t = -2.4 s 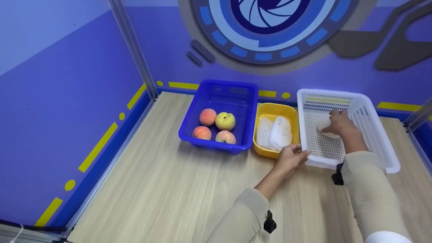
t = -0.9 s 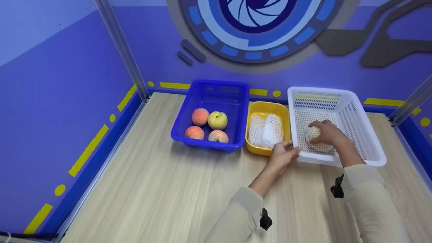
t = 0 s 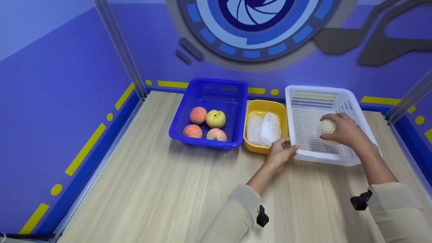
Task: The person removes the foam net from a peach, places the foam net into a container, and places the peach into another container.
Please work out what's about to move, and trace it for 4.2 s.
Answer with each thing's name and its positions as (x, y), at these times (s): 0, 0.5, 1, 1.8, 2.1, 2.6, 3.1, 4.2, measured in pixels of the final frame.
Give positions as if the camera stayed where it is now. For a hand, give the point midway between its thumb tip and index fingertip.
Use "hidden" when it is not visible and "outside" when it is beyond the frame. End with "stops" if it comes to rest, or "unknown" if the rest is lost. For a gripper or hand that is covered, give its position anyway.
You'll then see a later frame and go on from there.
yellow peach: (329, 128) (332, 132) (329, 147) (297, 163) (280, 166) (263, 169) (260, 169) (258, 166)
white foam net: (328, 129) (330, 133) (327, 148) (296, 163) (280, 167) (262, 170) (260, 170) (258, 168)
left hand: (299, 144) (299, 144) (297, 143) (265, 146) (254, 152) (244, 157) (243, 159) (238, 163)
right hand: (322, 132) (324, 136) (321, 152) (290, 166) (275, 170) (259, 173) (255, 172) (277, 166)

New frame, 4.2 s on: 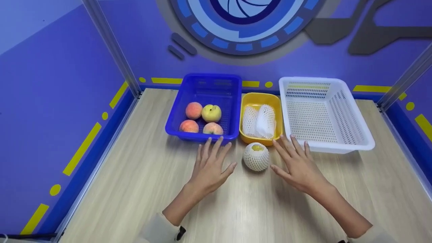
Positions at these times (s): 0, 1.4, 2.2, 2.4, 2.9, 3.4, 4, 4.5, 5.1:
left hand: (235, 155) (233, 159) (235, 161) (235, 161) (236, 163) (238, 169) (239, 161) (244, 165) (249, 164)
right hand: (274, 156) (243, 162) (251, 165) (253, 165) (253, 165) (254, 153) stops

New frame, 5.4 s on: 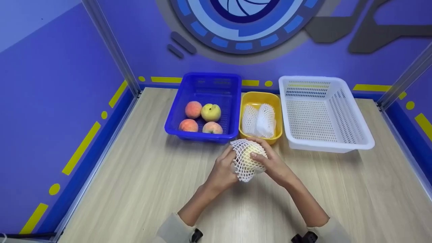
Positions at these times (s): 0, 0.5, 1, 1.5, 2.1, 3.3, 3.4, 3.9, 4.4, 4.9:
yellow peach: (252, 157) (248, 158) (244, 160) (229, 153) (220, 148) (217, 150) (218, 150) (218, 148) (211, 136) (209, 122)
white foam net: (248, 159) (250, 159) (254, 158) (261, 155) (270, 145) (274, 109) (269, 113) (258, 121) stops
left hand: (248, 163) (246, 166) (244, 165) (234, 156) (223, 152) (220, 153) (221, 153) (221, 152) (215, 140) (212, 125)
right hand: (251, 149) (254, 150) (259, 154) (267, 152) (278, 142) (283, 111) (279, 111) (262, 123) (256, 131) (257, 133)

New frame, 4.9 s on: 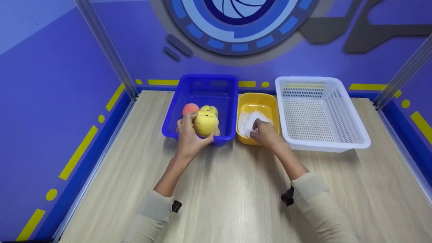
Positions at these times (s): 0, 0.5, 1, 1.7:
yellow peach: (206, 124) (197, 104) (193, 93) (201, 91)
left hand: (209, 127) (199, 107) (196, 95) (203, 93)
right hand: (254, 134) (254, 135) (260, 149) (259, 162)

